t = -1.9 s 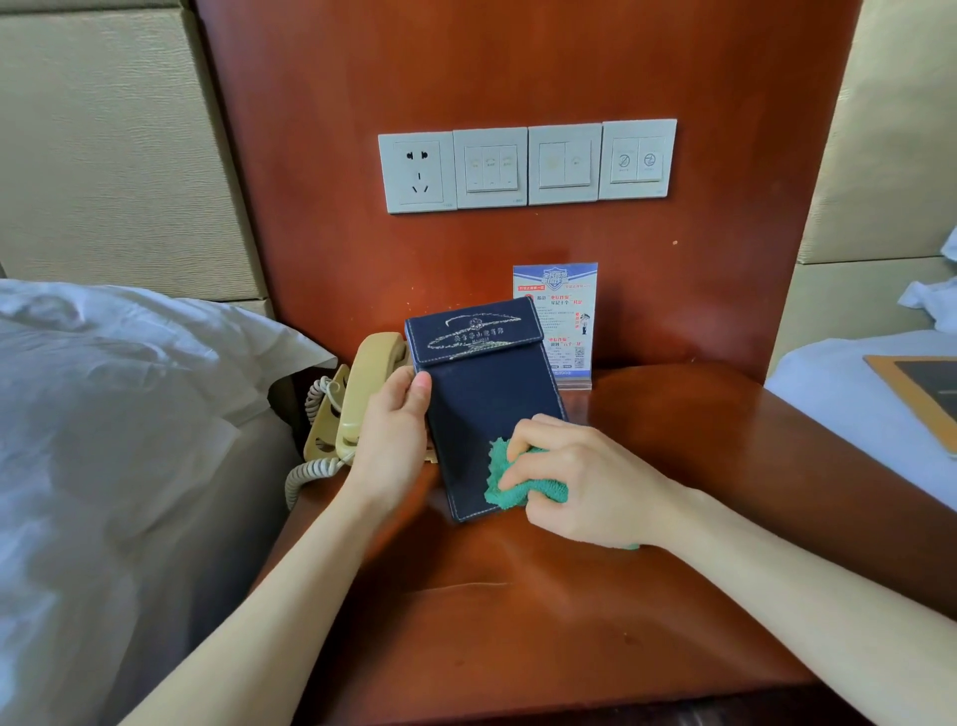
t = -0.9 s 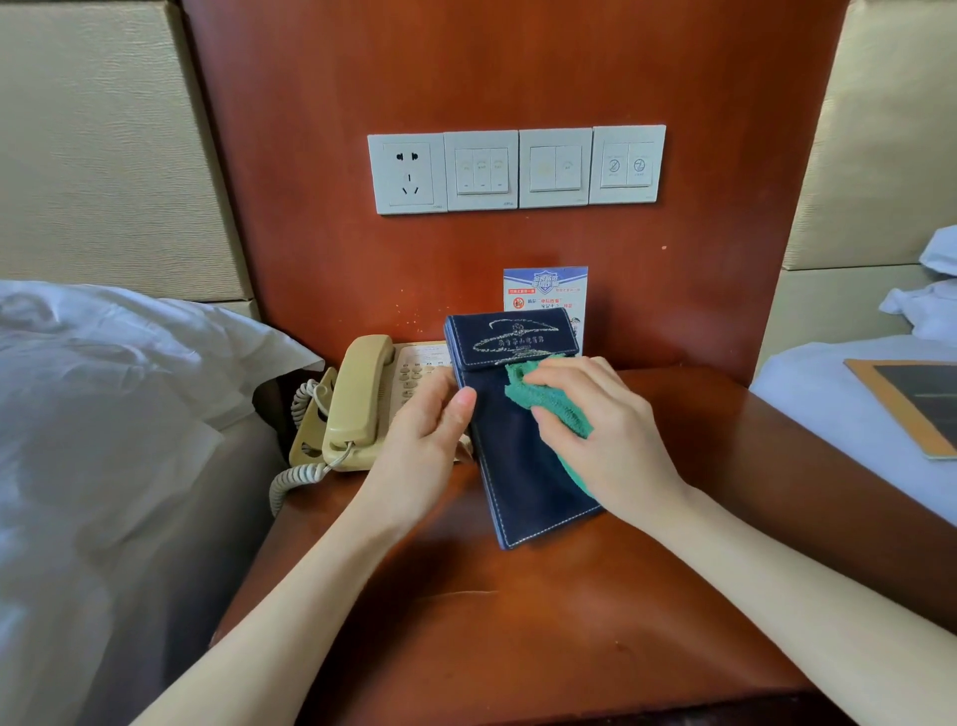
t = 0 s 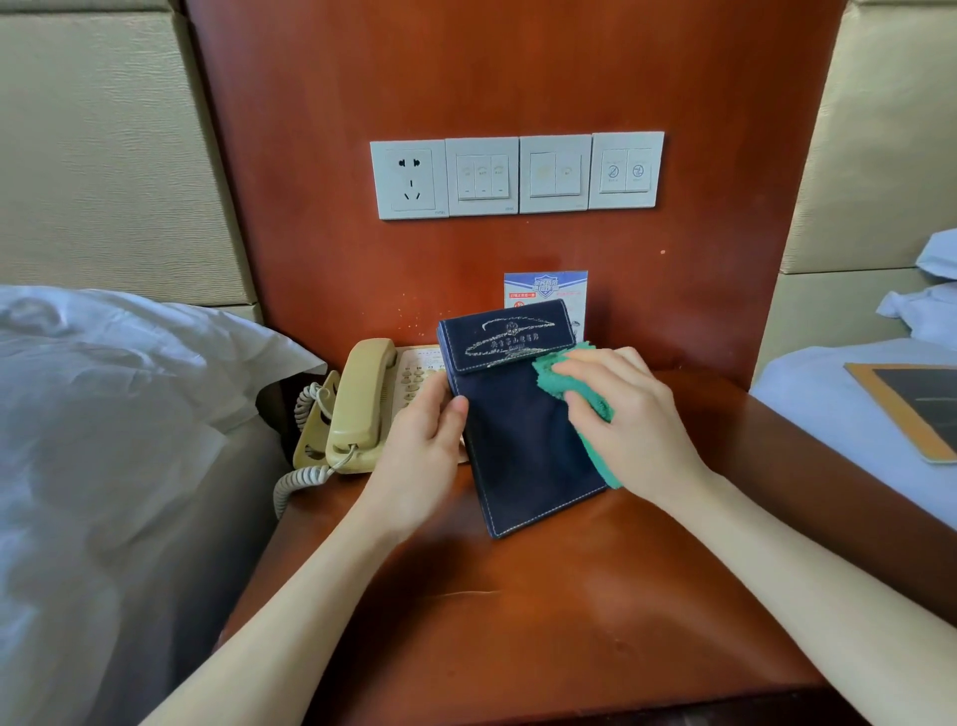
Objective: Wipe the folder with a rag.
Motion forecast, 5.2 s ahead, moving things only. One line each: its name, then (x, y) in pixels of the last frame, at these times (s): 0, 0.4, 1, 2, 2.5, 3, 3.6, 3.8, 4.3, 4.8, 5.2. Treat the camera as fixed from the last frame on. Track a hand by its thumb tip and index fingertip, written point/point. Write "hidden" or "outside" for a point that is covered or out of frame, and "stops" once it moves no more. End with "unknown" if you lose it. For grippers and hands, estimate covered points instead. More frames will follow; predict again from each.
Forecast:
dark blue leather folder: (523, 413) (496, 418) (495, 464) (496, 354) (468, 338) (460, 331) (480, 353) (450, 341) (471, 344) (492, 352) (454, 333)
green cleaning rag: (582, 401) (627, 381) (627, 463) (591, 463) (585, 477) (605, 442) (582, 353) (530, 400) (566, 365) (598, 350) (534, 402)
left hand: (463, 392)/(489, 367) (424, 370)/(453, 367) (445, 387)/(479, 396) (447, 393)/(452, 378) (478, 390)/(499, 412) (468, 387)/(480, 403) (484, 409)/(493, 441) (461, 392)/(469, 430) (477, 401)/(486, 416) (493, 413)/(505, 415) (467, 392)/(479, 420)
right hand: (571, 393)/(560, 361) (621, 349)/(619, 326) (572, 368)/(542, 376) (572, 390)/(552, 381) (549, 408)/(529, 386) (584, 397)/(559, 373) (597, 382)/(570, 349) (547, 429)/(513, 405) (593, 399)/(554, 363) (606, 382)/(586, 336) (552, 438)/(505, 410)

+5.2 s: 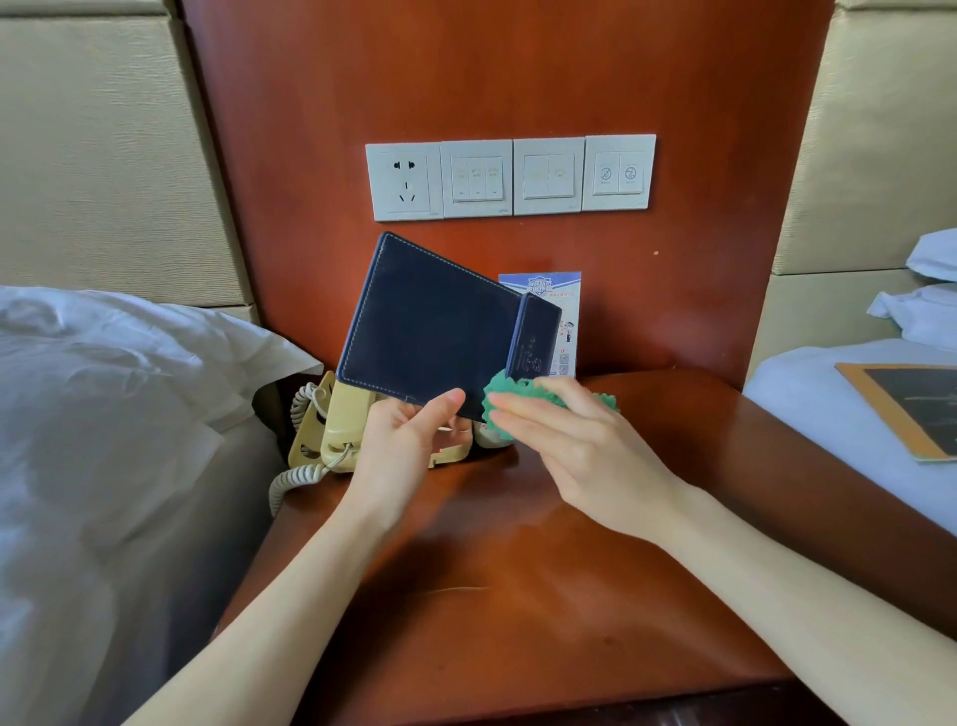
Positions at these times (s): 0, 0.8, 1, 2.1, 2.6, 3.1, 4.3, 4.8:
dark blue leather folder: (447, 332) (494, 363) (491, 341) (532, 458) (507, 436) (515, 447) (440, 413) (509, 434)
green cleaning rag: (526, 401) (627, 386) (627, 405) (623, 473) (604, 445) (613, 368) (483, 463) (560, 360)
left hand: (460, 391)/(471, 418) (496, 420)/(497, 436) (477, 404)/(490, 407) (416, 383)/(444, 380) (453, 409)/(475, 406) (467, 394)/(495, 387) (377, 383)/(397, 379) (456, 388)/(485, 374)
right hand: (544, 436)/(498, 409) (629, 364)/(609, 325) (629, 362)/(619, 329) (581, 378)/(557, 380) (593, 410)/(557, 368) (607, 372)/(620, 323) (507, 486)/(467, 467) (577, 398)/(547, 364)

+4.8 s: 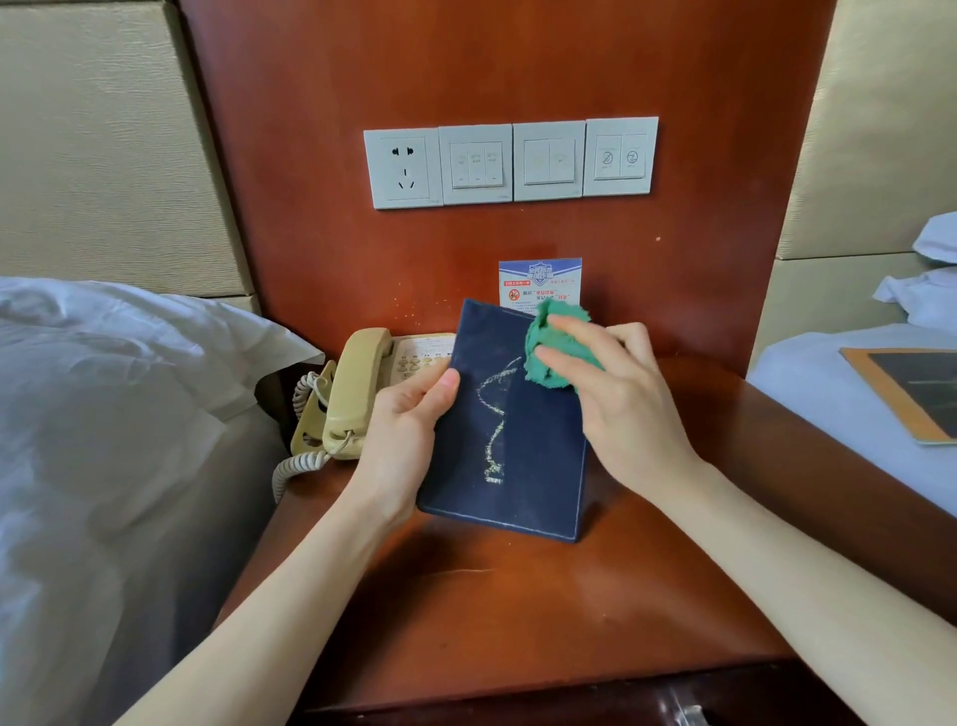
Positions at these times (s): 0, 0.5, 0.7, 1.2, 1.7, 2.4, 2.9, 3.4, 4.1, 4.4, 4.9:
dark blue leather folder: (508, 419) (517, 422) (488, 415) (504, 421) (520, 404) (507, 410) (493, 430) (399, 374) (409, 376) (423, 381) (429, 378)
green cleaning rag: (559, 346) (524, 377) (486, 432) (496, 419) (527, 315) (473, 389) (478, 487) (498, 478) (571, 446) (558, 427) (550, 465)
left hand: (455, 374)/(484, 359) (460, 372)/(494, 360) (429, 376)/(460, 367) (442, 375)/(473, 368) (459, 368)/(497, 362) (442, 380)/(472, 362) (442, 390)/(463, 396) (328, 348)/(345, 368) (329, 358)/(359, 363) (341, 358)/(372, 376) (352, 355)/(380, 380)
right hand: (576, 383)/(547, 349) (539, 403)/(499, 377) (508, 455)/(464, 442) (521, 442)/(477, 422) (551, 335)/(519, 287) (507, 405)/(461, 377) (505, 487)/(453, 493) (529, 465)/(475, 458) (565, 426)/(534, 424) (549, 409)/(517, 372) (513, 426)/(522, 415)

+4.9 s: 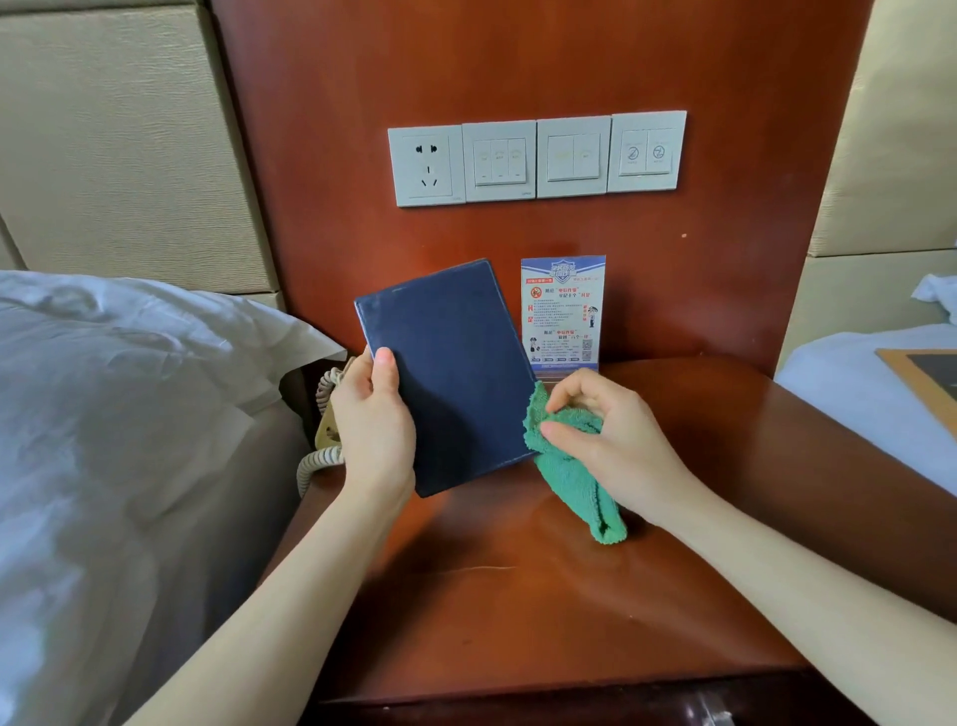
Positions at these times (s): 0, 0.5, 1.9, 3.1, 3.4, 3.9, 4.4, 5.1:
dark blue leather folder: (452, 374) (510, 415) (495, 493) (553, 355) (477, 365) (516, 398) (556, 425) (470, 360)
green cleaning rag: (574, 464) (616, 422) (654, 476) (666, 409) (598, 444) (627, 446) (614, 350) (589, 418)
left hand: (376, 351)/(404, 376) (448, 357)/(478, 376) (483, 394)/(488, 428) (445, 326)/(494, 333) (484, 367)/(484, 342) (525, 401)/(522, 360) (550, 430)/(552, 389) (473, 361)/(477, 331)
right hand: (536, 423)/(546, 413) (583, 359)/(600, 345) (575, 439)/(562, 402) (661, 341)/(649, 349) (591, 366)/(588, 364) (588, 367)/(596, 359) (601, 271)/(608, 271) (536, 357)/(532, 346)

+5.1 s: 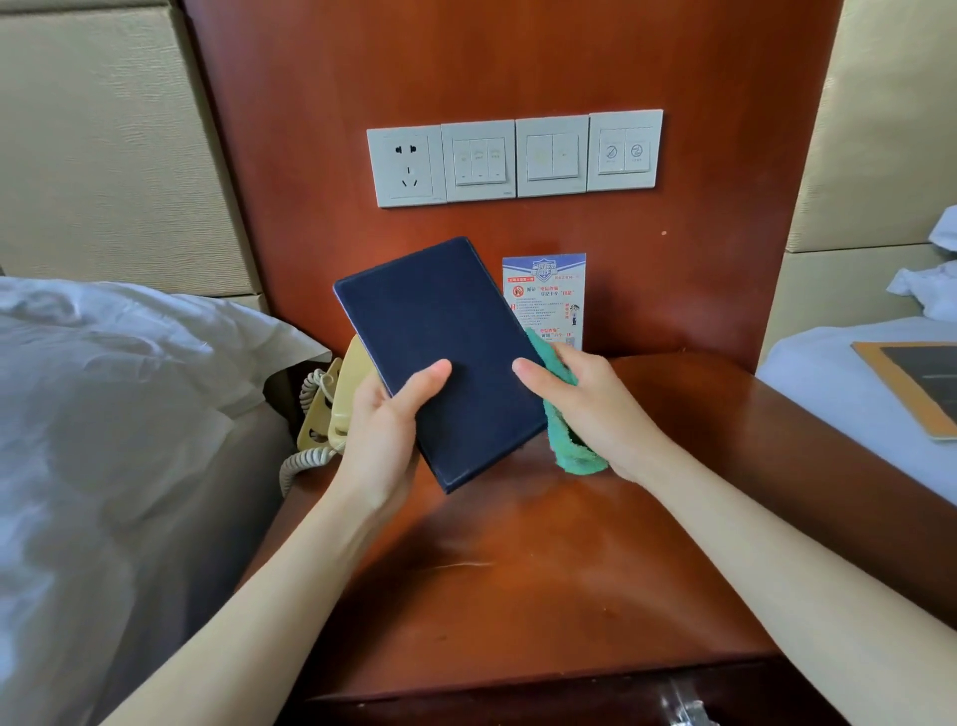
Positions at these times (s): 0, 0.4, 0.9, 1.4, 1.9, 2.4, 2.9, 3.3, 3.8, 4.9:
dark blue leather folder: (447, 359) (473, 376) (502, 395) (491, 403) (455, 389) (518, 404) (451, 374) (425, 376) (425, 359) (534, 416)
green cleaning rag: (567, 415) (580, 400) (596, 382) (524, 349) (479, 450) (581, 391) (467, 471) (546, 394) (482, 450) (521, 349)

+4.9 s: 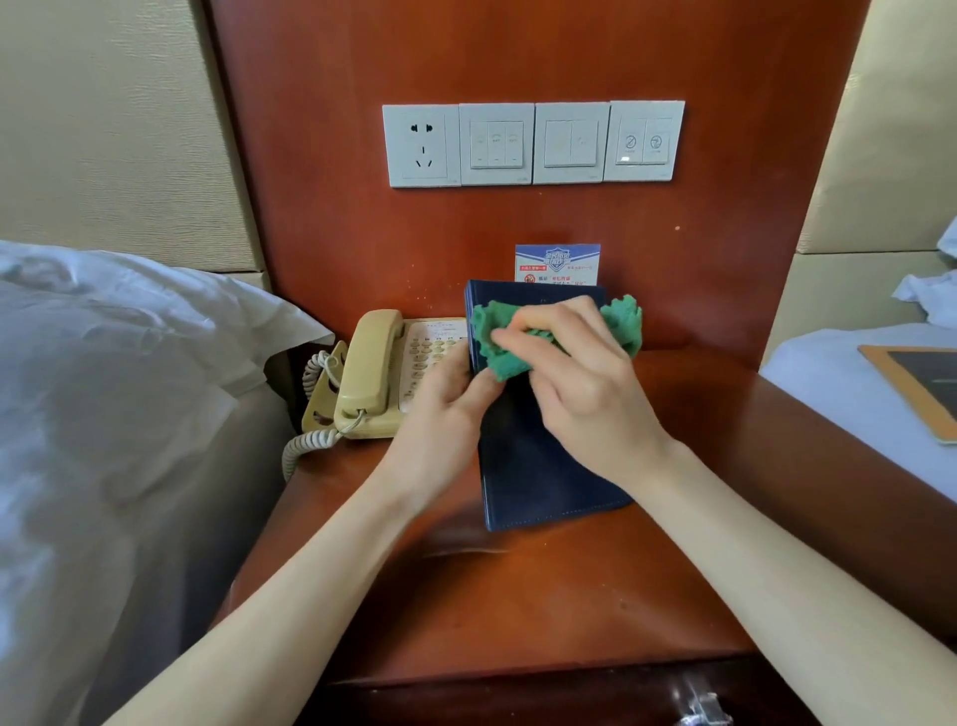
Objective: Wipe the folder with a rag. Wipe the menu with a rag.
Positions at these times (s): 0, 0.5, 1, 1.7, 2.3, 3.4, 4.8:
dark blue leather folder: (550, 404) (536, 401) (526, 380) (535, 395) (497, 393) (607, 402) (597, 416)
green cleaning rag: (546, 334) (572, 344) (621, 340) (605, 334) (677, 490) (733, 499) (733, 499)
left hand: (494, 368)/(515, 340) (491, 362)/(506, 329) (489, 355)/(509, 321) (492, 360)/(510, 321) (452, 359)/(469, 340) (561, 410)/(554, 411) (861, 360)/(874, 364)
right hand: (540, 333)/(508, 321) (565, 350)/(538, 326) (634, 340)/(610, 321) (615, 331)/(597, 304) (593, 471)/(582, 473) (641, 409)/(656, 416) outside

